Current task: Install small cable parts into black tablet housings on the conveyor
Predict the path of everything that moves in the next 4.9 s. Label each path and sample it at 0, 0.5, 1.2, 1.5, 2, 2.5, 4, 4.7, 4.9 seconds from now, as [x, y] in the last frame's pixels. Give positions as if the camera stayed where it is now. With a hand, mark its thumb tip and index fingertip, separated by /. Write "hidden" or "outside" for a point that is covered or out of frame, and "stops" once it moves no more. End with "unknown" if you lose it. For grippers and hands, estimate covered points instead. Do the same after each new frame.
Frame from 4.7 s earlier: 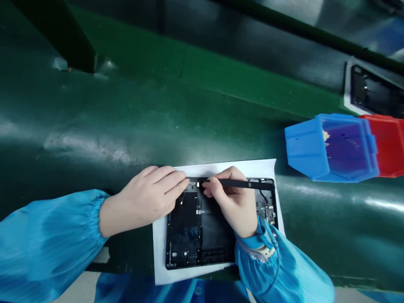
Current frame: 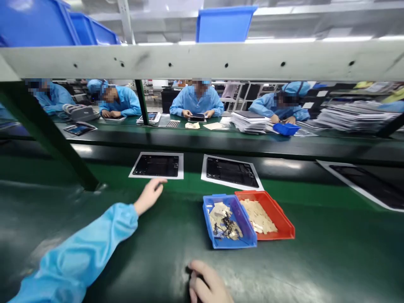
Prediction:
black tweezers: [189, 282] [168, 273] [166, 277] [193, 253] [231, 218] [180, 260] [231, 240] [277, 229] [275, 228]
small flex cable with thin wire: hidden hidden hidden hidden hidden [162, 260] [164, 273] stops
left hand: [162, 185]/[167, 181] [163, 250]/[174, 246] [166, 269]/[176, 256] [160, 281]/[175, 266] [161, 279]/[173, 272] [161, 263]/[162, 268] [159, 269]/[163, 254] stops
right hand: [196, 282]/[189, 285] [168, 259]/[166, 262] [169, 267]/[161, 268] [229, 232]/[223, 222] [223, 213]/[225, 214] [165, 255]/[166, 258] [220, 229]/[218, 224] [266, 229]/[265, 223] [265, 230]/[263, 221]

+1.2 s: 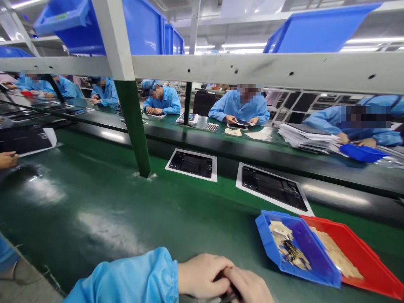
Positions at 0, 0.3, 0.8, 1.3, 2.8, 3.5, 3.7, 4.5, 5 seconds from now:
black tweezers: [231, 291] [262, 276] [310, 252] [249, 279] [315, 278] [378, 286] [370, 283] [371, 286] [351, 291]
small flex cable with thin wire: hidden hidden hidden [227, 271] [231, 286] stops
left hand: [229, 282]/[237, 272] [223, 292]/[238, 282] [226, 291]/[238, 288] [227, 274]/[226, 279] [225, 280]/[226, 265] stops
right hand: [232, 281]/[223, 278] [312, 269]/[299, 253] [298, 243]/[299, 245] [230, 267]/[230, 271] [297, 261]/[292, 253] [357, 280]/[352, 271] [353, 280]/[347, 268] [343, 278]/[353, 268] outside/[338, 283]

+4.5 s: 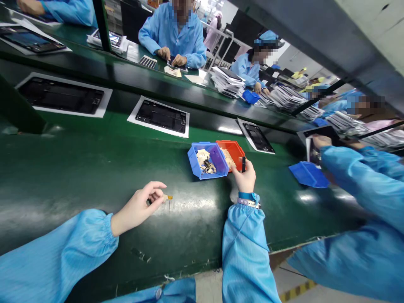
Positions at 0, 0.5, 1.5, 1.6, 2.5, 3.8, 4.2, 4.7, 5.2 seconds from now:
black tweezers: [243, 165] [235, 171] [183, 195] [183, 196] [176, 199] [202, 200] [220, 234] [219, 235] [191, 208]
small flex cable with thin wire: [169, 199] [169, 199] [166, 194] [166, 196] [165, 195] [185, 212] [185, 216] [186, 222] [186, 228]
left hand: [163, 197]/[165, 188] [163, 197]/[165, 188] [162, 196]/[163, 195] [163, 197]/[164, 195] [161, 195]/[163, 194] [149, 181]/[152, 183] [225, 163]/[228, 165] [235, 157]/[237, 155] [184, 235]/[180, 231]
right hand: [233, 166]/[238, 159] [235, 176]/[230, 169] [169, 195]/[168, 197] [168, 196]/[167, 197] [168, 198]/[164, 199] [188, 205]/[185, 200] [252, 255]/[219, 245] [250, 257]/[223, 247] [184, 231]/[171, 179]

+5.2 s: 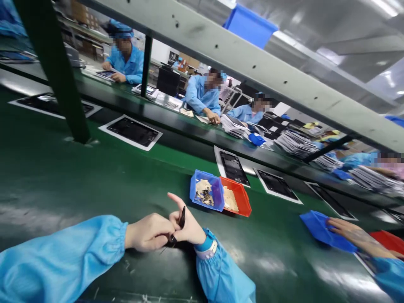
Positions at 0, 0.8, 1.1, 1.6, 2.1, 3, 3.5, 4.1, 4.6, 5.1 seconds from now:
black tweezers: [179, 224] [179, 212] [182, 215] [179, 213] [176, 212] [215, 219] [219, 222] [223, 224] [246, 243] outside
black tablet housing on white sheet: [234, 167] [234, 167] [234, 167] [234, 167] [234, 167] [234, 167] [220, 162] [191, 148] [148, 186] [138, 243]
small flex cable with thin wire: [172, 241] [152, 210] [155, 210] [154, 214] [155, 217] [195, 222] [200, 224] [206, 227] [220, 246] [176, 222]
left hand: [168, 242]/[165, 243] [149, 203]/[147, 214] [150, 206]/[145, 212] [150, 209]/[144, 216] [151, 212]/[146, 219] [162, 165]/[162, 167] [202, 159]/[199, 158] [182, 141]/[179, 139] [135, 195]/[136, 190] outside
right hand: [169, 242]/[168, 195] [186, 204]/[174, 208] [171, 212]/[173, 205] [171, 211]/[168, 208] [170, 210]/[165, 211] [209, 216]/[204, 217] unknown

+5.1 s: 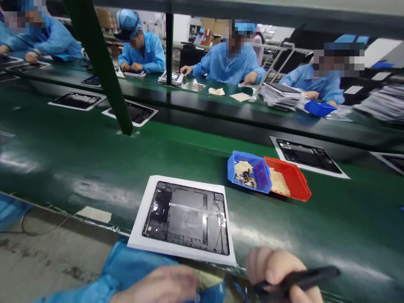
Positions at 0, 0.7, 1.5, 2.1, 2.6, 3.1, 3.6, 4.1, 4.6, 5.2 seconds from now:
black tweezers: [300, 282] [192, 177] [188, 179] [187, 180] [187, 180] [187, 181] [188, 183] [191, 182] [191, 182] [181, 186]
small flex cable with thin wire: [220, 201] [174, 179] [169, 181] stops
left hand: [188, 291]/[196, 286] [165, 183]/[165, 185] [159, 184]/[160, 188] [159, 185]/[160, 187] [160, 185]/[162, 186] [159, 188]/[168, 185] [160, 190]/[168, 184] [160, 190]/[169, 185] [159, 192]/[169, 187] [162, 194]/[171, 180]
right hand: [296, 285]/[271, 282] [185, 173]/[184, 176] [176, 178]/[177, 181] [175, 179]/[176, 181] [175, 180]/[176, 181] [175, 180]/[176, 182] [176, 181]/[177, 183] [179, 180]/[179, 184] [179, 180]/[179, 185] [177, 186]/[174, 185]

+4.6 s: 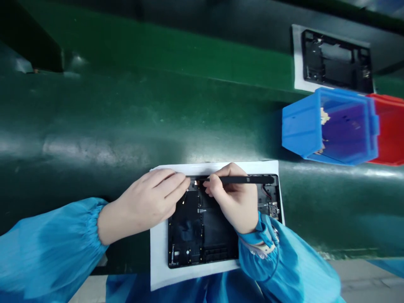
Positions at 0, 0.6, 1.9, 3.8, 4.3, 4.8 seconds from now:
black tweezers: [239, 179] [226, 202] [191, 232] hidden [324, 263] [348, 115]
black tablet housing on white sheet: [222, 220] [222, 220] [222, 220] [174, 20] [135, 17] [135, 17]
left hand: [175, 196]/[190, 182] [180, 200]/[192, 174] [178, 205]/[188, 183] outside [214, 113]/[217, 114] [254, 165]/[261, 164]
right hand: [210, 175]/[211, 183] [213, 196]/[208, 197] [194, 199]/[191, 203] unknown

